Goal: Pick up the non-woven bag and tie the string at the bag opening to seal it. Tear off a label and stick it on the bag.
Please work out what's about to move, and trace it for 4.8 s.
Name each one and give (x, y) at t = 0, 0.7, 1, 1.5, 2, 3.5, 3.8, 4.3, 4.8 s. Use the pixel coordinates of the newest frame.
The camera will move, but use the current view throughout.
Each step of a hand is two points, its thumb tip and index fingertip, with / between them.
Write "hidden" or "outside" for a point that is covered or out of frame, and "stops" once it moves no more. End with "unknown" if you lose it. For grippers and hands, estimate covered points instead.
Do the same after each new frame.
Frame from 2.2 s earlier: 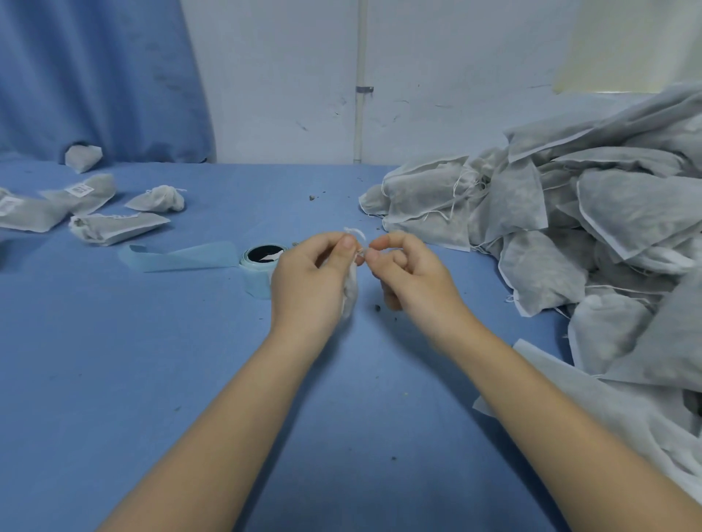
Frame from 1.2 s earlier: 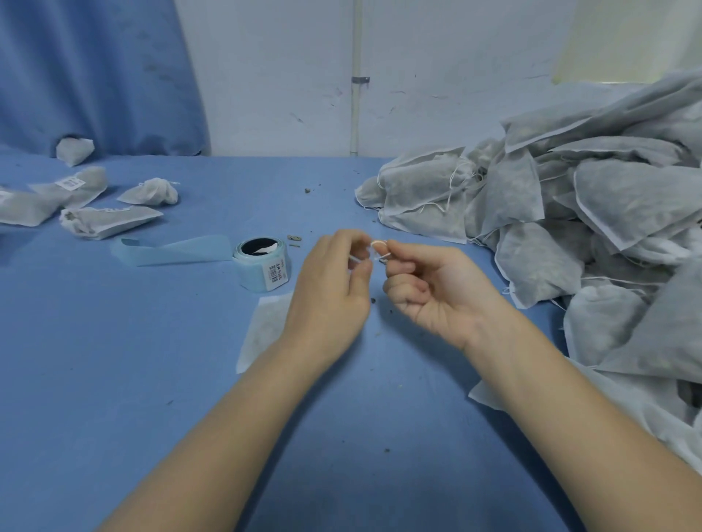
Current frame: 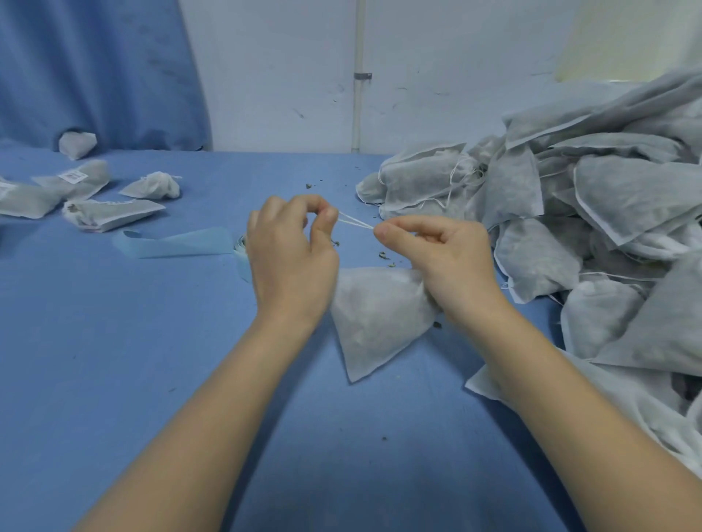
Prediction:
white non-woven drawstring bag: (378, 315) (366, 269) (364, 257) (219, 210) (224, 218) (292, 214) (303, 218) (319, 222) (285, 219)
light blue label roll: (244, 260) (244, 260) (244, 260) (244, 260) (254, 255) (261, 256) stops
white barcode label: (276, 265) (276, 265) (276, 265) (276, 265) (276, 262) (284, 222) (299, 231) (310, 225) (255, 215)
left hand: (325, 205)/(330, 211) (331, 226)/(366, 245) (367, 256)/(378, 250) (208, 212)/(205, 203) (210, 223)/(207, 214) (293, 225)/(286, 210) (305, 247)/(306, 224) (321, 248)/(319, 225) (245, 194)/(253, 213)
right hand: (373, 225)/(378, 230) (373, 241)/(374, 245) (374, 236)/(373, 238) (298, 261)/(298, 230) (256, 272)/(286, 250) (292, 215)/(305, 212) (298, 222)/(314, 220) (301, 195)/(320, 203) (268, 216)/(308, 208)

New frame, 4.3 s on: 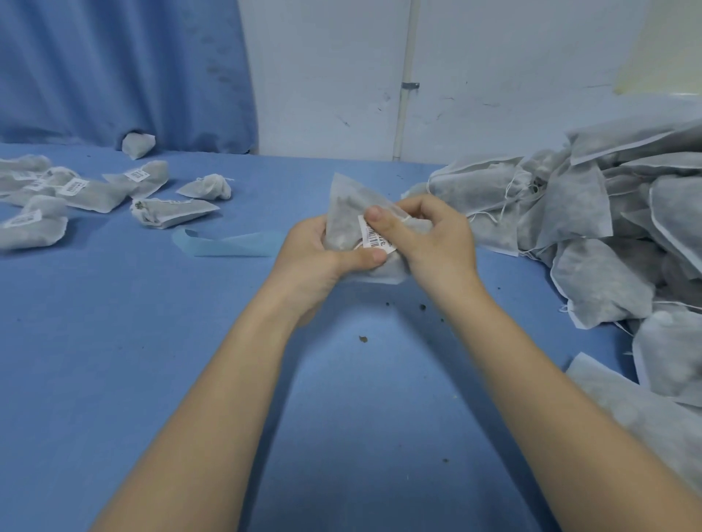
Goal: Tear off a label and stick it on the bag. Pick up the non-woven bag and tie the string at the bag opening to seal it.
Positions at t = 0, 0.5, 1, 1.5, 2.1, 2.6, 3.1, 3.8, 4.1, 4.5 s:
white non-woven drawstring bag: (367, 230) (334, 226) (97, 202) stops
white non-woven drawstring bag: (642, 411) (642, 411) (642, 411) (687, 469) (695, 406) (466, 309) (409, 304) (369, 319) (371, 323) (426, 317)
white barcode label: (376, 236) (323, 223) hidden hidden hidden hidden hidden hidden hidden hidden
left hand: (381, 259)/(380, 236) (310, 201)/(317, 221) (326, 188)/(335, 189) (622, 391)/(611, 359) (566, 382)/(571, 320) (491, 313)/(462, 221) (457, 263)/(458, 287) (443, 259)/(445, 271) (437, 250)/(446, 259) (429, 251)/(444, 259)
right hand: (367, 205)/(384, 214) (333, 224)/(369, 218) (304, 193)/(281, 178) (541, 245)/(529, 229) (555, 266)/(522, 286) (458, 251)/(462, 265) (486, 244)/(498, 287) (446, 273)/(418, 248) (443, 266)/(442, 261) (440, 260)/(430, 270)

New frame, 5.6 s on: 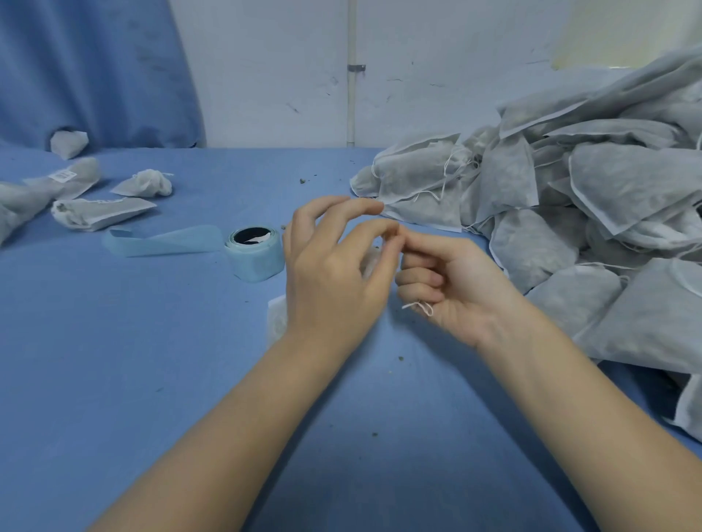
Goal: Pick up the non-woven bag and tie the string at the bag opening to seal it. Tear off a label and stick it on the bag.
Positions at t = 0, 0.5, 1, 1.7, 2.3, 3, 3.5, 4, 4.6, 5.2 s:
white non-woven drawstring bag: (302, 305) (317, 302) (374, 346) (367, 268) (214, 206) (193, 206) (215, 209) (220, 210) (233, 200) (270, 209)
white barcode label: hidden hidden hidden hidden hidden hidden hidden (269, 259) (274, 208) (315, 208)
left hand: (388, 229)/(389, 229) (378, 228)/(381, 238) (316, 194)/(330, 203) (346, 217)/(381, 238) (220, 207)/(222, 201) (203, 206)/(200, 203) (222, 207)/(221, 202) (224, 205)/(222, 201) (272, 207)/(263, 188) (313, 235)/(304, 204)
right hand: (394, 234)/(391, 238) (386, 224)/(382, 239) (360, 218)/(371, 234) (377, 238)/(385, 240) (306, 233)/(305, 214) (228, 265)/(280, 239) (272, 256)/(272, 243) (265, 257)/(277, 259) (267, 200)/(280, 193) (296, 168)/(308, 178)

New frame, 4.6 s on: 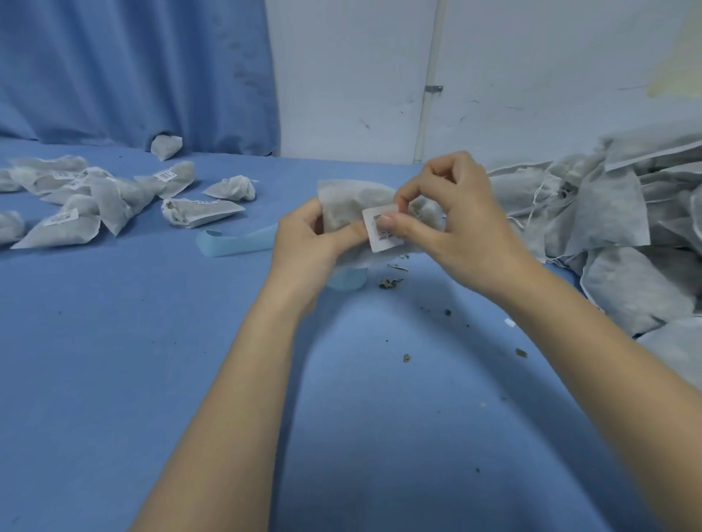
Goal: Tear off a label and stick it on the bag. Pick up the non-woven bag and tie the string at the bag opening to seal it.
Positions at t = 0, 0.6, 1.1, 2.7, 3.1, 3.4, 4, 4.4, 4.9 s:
white non-woven drawstring bag: (362, 219) (396, 232) (368, 190) (186, 166) stops
white non-woven drawstring bag: hidden hidden hidden (557, 319) (490, 289) (435, 296) (417, 309) (410, 325) (399, 329)
white barcode label: (384, 227) (418, 230) (364, 177) hidden hidden hidden hidden hidden hidden
left hand: (378, 225)/(368, 206) (413, 255)/(406, 225) (358, 196)/(362, 204) (523, 287)/(538, 270) (533, 322)/(525, 234) (517, 267)/(517, 219) (492, 255)/(495, 262) (491, 249)/(486, 266) (463, 254)/(469, 271)
right hand: (378, 219)/(392, 214) (408, 190)/(414, 200) (362, 189)/(396, 177) (584, 247)/(561, 286) (509, 256)/(529, 299) (519, 242)/(520, 282) (535, 255)/(504, 238) (495, 278)/(473, 231) (481, 266)/(495, 259)

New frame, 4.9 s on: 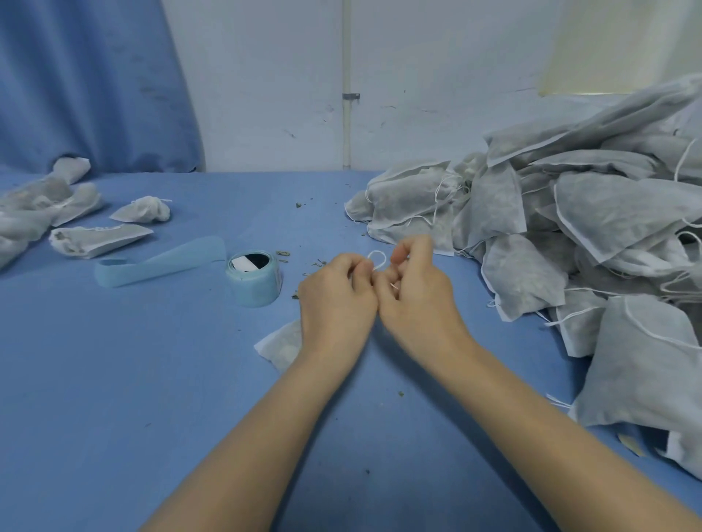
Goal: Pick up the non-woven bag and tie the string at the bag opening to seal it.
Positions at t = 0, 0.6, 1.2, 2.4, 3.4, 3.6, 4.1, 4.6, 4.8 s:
white non-woven drawstring bag: (287, 342) (271, 304) (273, 331) (291, 332) (373, 360) (376, 359) (385, 287) (342, 262) (267, 241)
left hand: (359, 258)/(368, 274) (385, 275)/(385, 280) (362, 255)/(372, 269) (379, 264)/(386, 253) (339, 221)/(345, 224) (339, 220)/(348, 223) (370, 257)/(384, 273) (352, 254)/(354, 249) (267, 231)/(261, 227)
right hand: (376, 268)/(386, 260) (383, 278)/(380, 286) (387, 278)/(386, 285) (400, 267)/(392, 272) (368, 239)/(378, 252) (370, 240)/(373, 244) (406, 233)/(409, 235) (354, 254)/(358, 247) (307, 238)/(318, 223)

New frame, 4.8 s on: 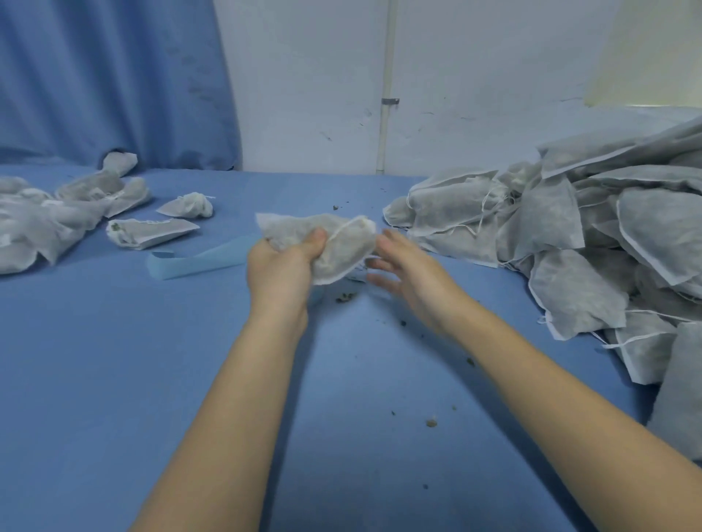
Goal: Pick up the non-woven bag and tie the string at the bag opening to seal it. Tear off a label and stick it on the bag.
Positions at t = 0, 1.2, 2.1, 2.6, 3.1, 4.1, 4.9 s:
white non-woven drawstring bag: (320, 243) (285, 217) (380, 240) (359, 222) (176, 201) stops
white non-woven drawstring bag: (576, 292) (576, 292) (576, 292) (576, 292) (576, 292) (610, 283) (419, 315)
white barcode label: hidden (327, 312) (394, 250) (351, 213) hidden hidden hidden
left hand: (322, 234)/(316, 230) (276, 210)/(254, 204) (394, 272)/(374, 238) (334, 214)/(338, 221) (312, 191)/(329, 204) (547, 296)/(551, 289) (362, 278)/(375, 244)
right hand: (362, 243)/(369, 228) (317, 318)/(332, 308) (380, 223)/(385, 220) (355, 217)/(382, 205) (298, 202)/(281, 190) (545, 254)/(522, 245) (462, 266)/(482, 312)

